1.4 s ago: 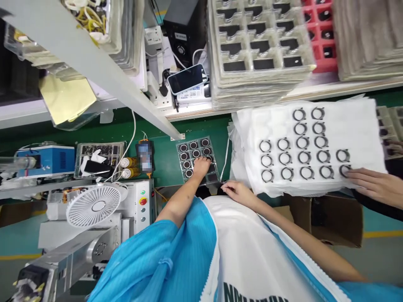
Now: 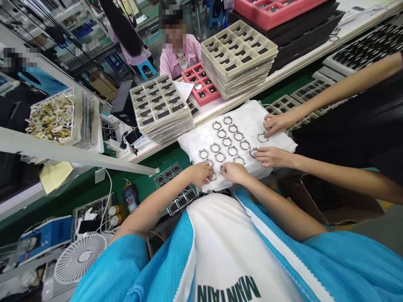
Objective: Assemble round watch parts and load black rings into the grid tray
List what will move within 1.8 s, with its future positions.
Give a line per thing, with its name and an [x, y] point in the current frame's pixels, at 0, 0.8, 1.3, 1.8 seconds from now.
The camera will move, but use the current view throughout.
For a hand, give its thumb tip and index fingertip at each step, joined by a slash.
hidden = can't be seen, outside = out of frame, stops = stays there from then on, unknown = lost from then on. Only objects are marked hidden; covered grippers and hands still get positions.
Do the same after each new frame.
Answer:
left hand: [208, 183]/[209, 181] [208, 169]/[209, 166] [206, 169]/[206, 168] [185, 206]/[185, 205]
right hand: [220, 172]/[223, 175] [219, 159]/[221, 160] [219, 163]/[221, 165] [193, 201]/[194, 201]

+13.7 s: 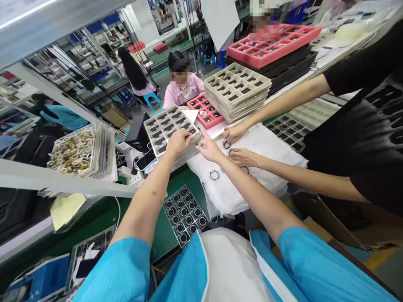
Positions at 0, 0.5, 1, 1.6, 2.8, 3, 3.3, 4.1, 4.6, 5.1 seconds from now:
clear plastic grid tray: hidden [169, 128] [150, 102] [179, 219] [184, 215] stops
black watch ring: [215, 174] [215, 174] [215, 174] [215, 174] [215, 174] [215, 174] [215, 174] [216, 175] [191, 190] [173, 216]
black watch ring: [227, 170] [227, 170] [227, 170] [227, 170] [227, 170] [227, 170] [227, 170] [225, 169] [226, 170] [199, 225]
black watch ring: hidden hidden hidden [238, 174] [202, 224] [184, 214] [169, 205] stops
left hand: [193, 136]/[192, 139] [190, 134]/[189, 138] [170, 117]/[169, 120] [196, 240]/[197, 238] [198, 230]/[202, 225] [192, 223]/[194, 224] [167, 209]/[171, 208] [219, 183]/[218, 180] [192, 191]/[193, 192] [176, 215]/[178, 213]
right hand: [195, 148]/[201, 151] [195, 150]/[195, 152] [200, 151]/[199, 152] [235, 179]/[242, 183] [198, 228]/[203, 229] [199, 222]/[200, 221] [211, 228]/[213, 228] [223, 171]/[226, 173] [225, 175]/[226, 178] [201, 227]/[204, 230]

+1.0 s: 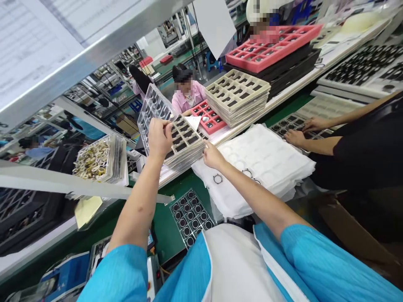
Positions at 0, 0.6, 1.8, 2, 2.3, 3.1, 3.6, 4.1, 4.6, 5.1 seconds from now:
clear plastic grid tray: [155, 114] [184, 222] [190, 217] stops
black watch ring: [218, 179] [218, 179] [218, 179] [218, 179] [218, 179] [219, 179] [195, 193] [180, 219] stops
black watch ring: [230, 174] [230, 174] [230, 174] [230, 174] [230, 174] [228, 173] [228, 174] [203, 228] [188, 226] [184, 225]
black watch ring: hidden [240, 178] [206, 226] [190, 216] [176, 208] stops
left hand: [171, 126]/[171, 130] [201, 242]/[202, 240] [201, 232]/[206, 227] [196, 226]/[199, 226] [174, 211]/[178, 211] [222, 186]/[221, 184] [196, 194]/[197, 195] [183, 217]/[185, 216] [178, 240]/[179, 237] [185, 253]/[188, 251]
right hand: [203, 155]/[202, 157] [235, 182]/[243, 187] [201, 230]/[206, 232] [202, 225]/[203, 223] [215, 231]/[217, 231] [226, 174]/[230, 176] [228, 179]/[229, 181] [205, 229]/[208, 233] [192, 229]/[193, 231] [193, 233]/[193, 233]

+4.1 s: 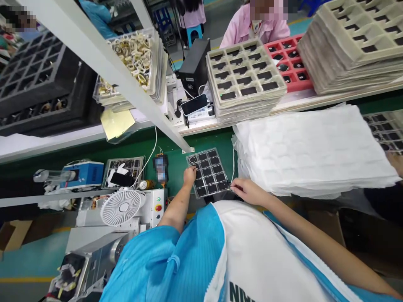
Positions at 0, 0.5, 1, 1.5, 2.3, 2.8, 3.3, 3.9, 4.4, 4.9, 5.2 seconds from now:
black watch ring: [230, 185] [203, 178] [197, 174] stops
left hand: [197, 169]/[198, 168] [186, 184]/[188, 182] [194, 196]/[196, 196] [261, 179]/[262, 170] [128, 207]/[106, 198] unknown
right hand: [231, 188]/[233, 191] [205, 181]/[205, 182] [206, 184]/[205, 184] [292, 182]/[288, 182] [273, 186]/[273, 180] [276, 184]/[276, 177] [296, 224]/[292, 221] [288, 178]/[284, 176] [291, 183]/[290, 183] [281, 166]/[278, 166] [283, 167]/[280, 167]

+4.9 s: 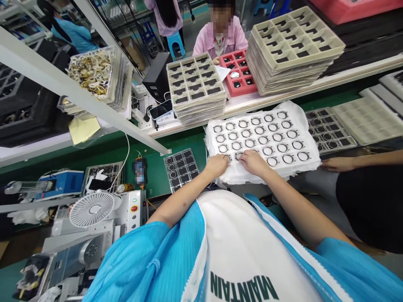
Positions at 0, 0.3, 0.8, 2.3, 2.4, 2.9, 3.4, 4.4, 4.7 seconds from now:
black watch ring: [239, 156] [240, 157] [204, 174] hidden hidden hidden hidden hidden hidden
left hand: [228, 164]/[225, 162] [230, 164]/[228, 164] [175, 187]/[176, 188] [210, 161]/[211, 160] [222, 155]/[221, 154] [221, 143]/[221, 144] [220, 139]/[220, 141] [183, 174]/[185, 175] [182, 167]/[183, 169]
right hand: [240, 159]/[239, 160] [241, 160]/[241, 161] [206, 177]/[208, 180] [225, 154]/[225, 155] [236, 151]/[236, 150] [235, 139]/[234, 140] [232, 138]/[232, 138] [192, 170]/[194, 172] [190, 164]/[191, 166]

